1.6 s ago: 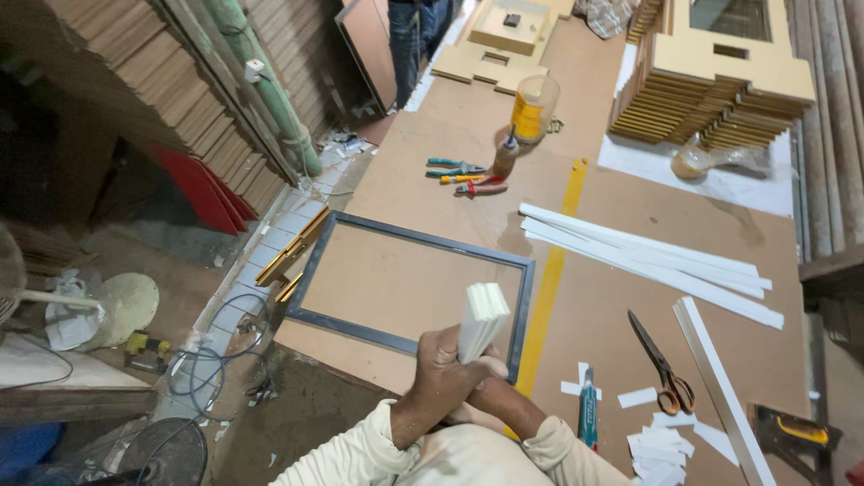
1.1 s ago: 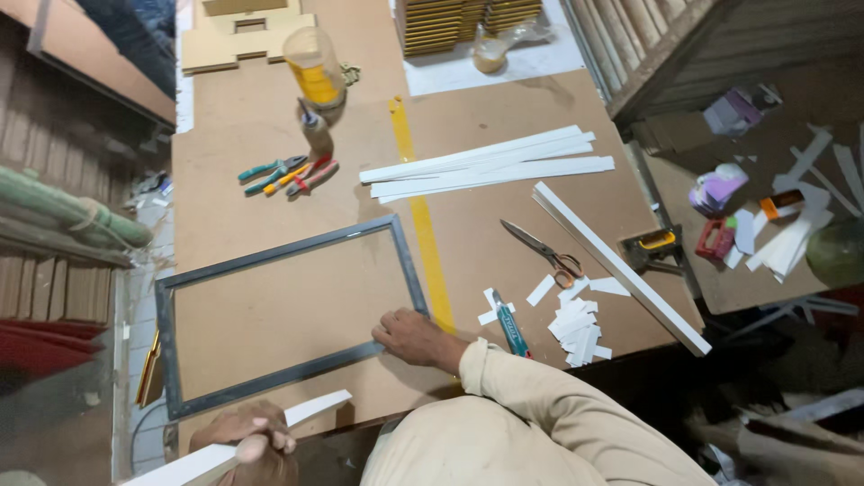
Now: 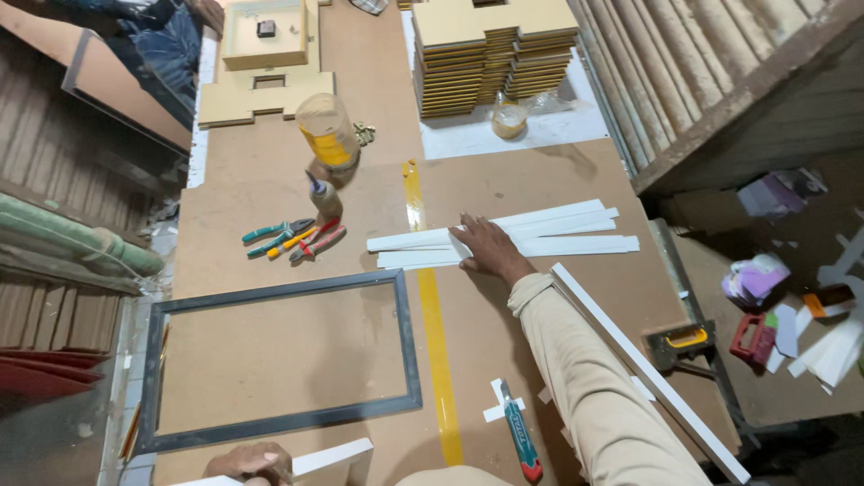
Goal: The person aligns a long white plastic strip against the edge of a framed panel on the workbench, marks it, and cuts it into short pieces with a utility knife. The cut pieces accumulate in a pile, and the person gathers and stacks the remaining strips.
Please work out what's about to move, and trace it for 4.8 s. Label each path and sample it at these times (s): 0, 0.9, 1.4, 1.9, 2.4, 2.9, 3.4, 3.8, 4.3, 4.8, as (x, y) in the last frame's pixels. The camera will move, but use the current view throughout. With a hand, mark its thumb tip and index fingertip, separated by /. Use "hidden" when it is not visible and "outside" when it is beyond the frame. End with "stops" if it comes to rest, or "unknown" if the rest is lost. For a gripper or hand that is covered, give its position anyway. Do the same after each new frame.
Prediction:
bundle of long white plastic strips: (270, 471) (317, 456) (266, 485) outside outside (281, 433) (370, 465) (369, 477) (388, 469) (394, 469)
fanned pile of white plastic strips: (502, 235) (504, 217) stops
single white plastic strip: hidden hidden (651, 368) (620, 329) (340, 448) hidden hidden hidden hidden hidden
left hand: (260, 477)/(269, 451) (249, 457)/(251, 428) outside/(237, 482) outside outside/(348, 485) outside outside outside outside outside
right hand: (457, 262)/(446, 218) (581, 294)/(598, 288) (642, 359)/(650, 356) (619, 359)/(625, 339) (376, 483)/(373, 446) outside/(385, 477) outside outside outside outside

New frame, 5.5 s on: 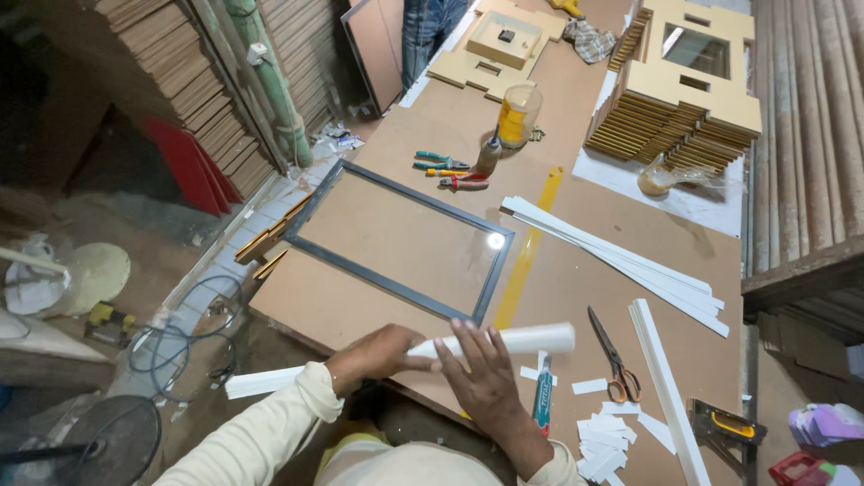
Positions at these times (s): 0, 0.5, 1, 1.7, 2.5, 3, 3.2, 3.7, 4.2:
bundle of long white plastic strips: (405, 355) (384, 333) (389, 332) (397, 336) stops
left hand: (437, 367)/(430, 355) (368, 337)/(373, 325) (345, 318)/(367, 307) (293, 298)/(278, 267) (295, 298)/(298, 280) (303, 306)/(307, 303) (300, 307)/(305, 303) (297, 312)/(301, 301) (301, 303)/(305, 293)
right hand: (451, 366)/(442, 345) (416, 349)/(412, 332) (417, 350)/(417, 331) (377, 337)/(372, 318) (377, 340)/(374, 319) (451, 363)/(482, 341) (493, 378)/(549, 374) (506, 386)/(553, 372) (453, 377)/(471, 347)

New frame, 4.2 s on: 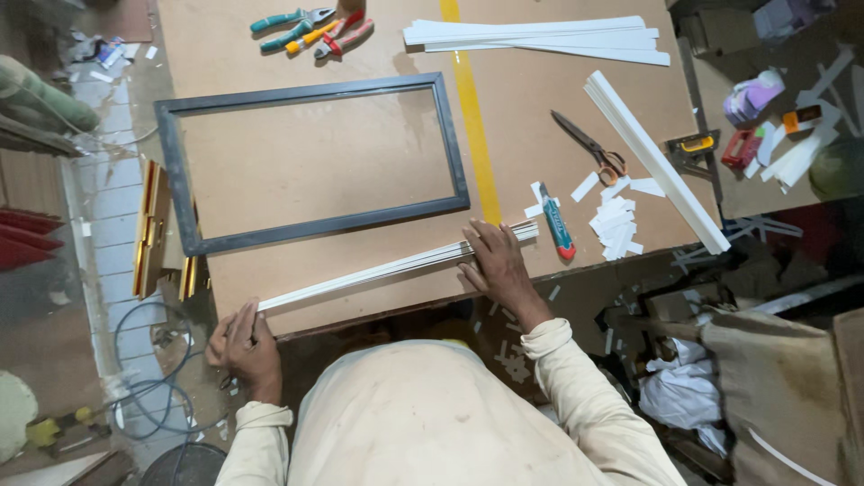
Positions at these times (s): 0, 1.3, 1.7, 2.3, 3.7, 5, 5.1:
bundle of long white plastic strips: (397, 267) (399, 123) (425, 189) (411, 215) (413, 206) (429, 205) (428, 202)
left hand: (261, 304)/(256, 292) (397, 187)/(406, 174) (404, 243)/(429, 214) (406, 256)/(428, 227) (440, 234)/(423, 202) (438, 261)/(436, 210) (425, 251)/(432, 205)
right hand: (467, 264)/(469, 227) (384, 253)/(394, 248) (399, 261)/(390, 242) (393, 267)/(393, 248) (381, 271)/(388, 264) (390, 259)/(396, 250) (393, 260)/(394, 249)

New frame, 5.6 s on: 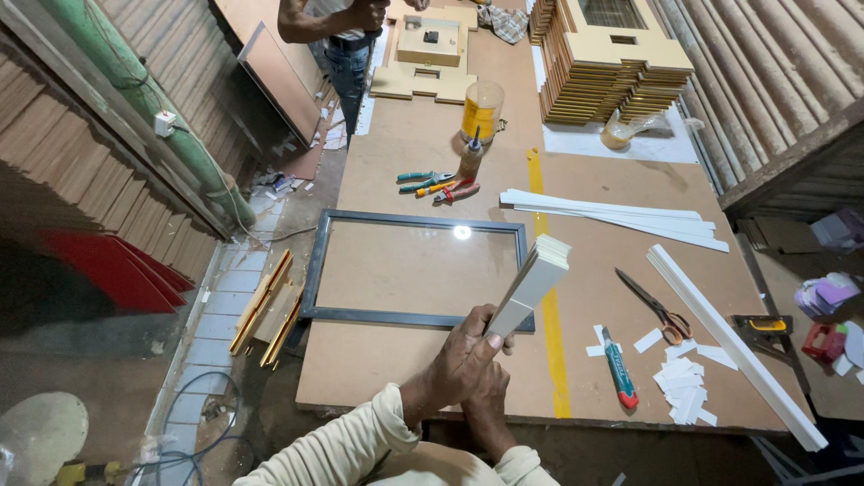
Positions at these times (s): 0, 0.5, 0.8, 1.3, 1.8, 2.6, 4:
bundle of long white plastic strips: (508, 319) (430, 350) (407, 370) (445, 379) (441, 375) (415, 371) (420, 372)
left hand: (498, 338)/(511, 320) (474, 374)/(477, 354) (455, 388)/(459, 376) (365, 382)/(379, 364) (326, 379)/(342, 355) (313, 366)/(318, 361) (309, 364)/(297, 359)
right hand: (459, 366)/(466, 355) (497, 378)/(504, 355) (481, 387)/(478, 371) (503, 387)/(497, 372) (503, 385)/(498, 370) (527, 383)/(531, 370) (511, 383)/(514, 382)

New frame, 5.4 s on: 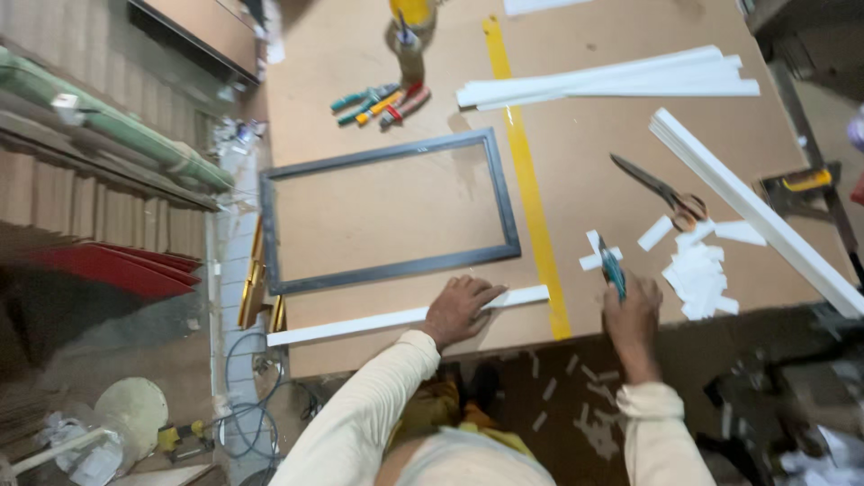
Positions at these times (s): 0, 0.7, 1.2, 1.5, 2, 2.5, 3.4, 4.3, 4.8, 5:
teal and red utility knife: (612, 269) (523, 330) (517, 329) (518, 329) (519, 329) (522, 348) (518, 329) (518, 328) (519, 332) (520, 345)
right hand: (609, 280)/(621, 262) (516, 327)/(520, 299) (509, 325)/(511, 297) (510, 325)/(511, 299) (512, 326)/(512, 299) (516, 344)/(518, 315) (509, 324)/(509, 296) (510, 324)/(511, 294) (512, 330)/(514, 302) (513, 339)/(514, 311)

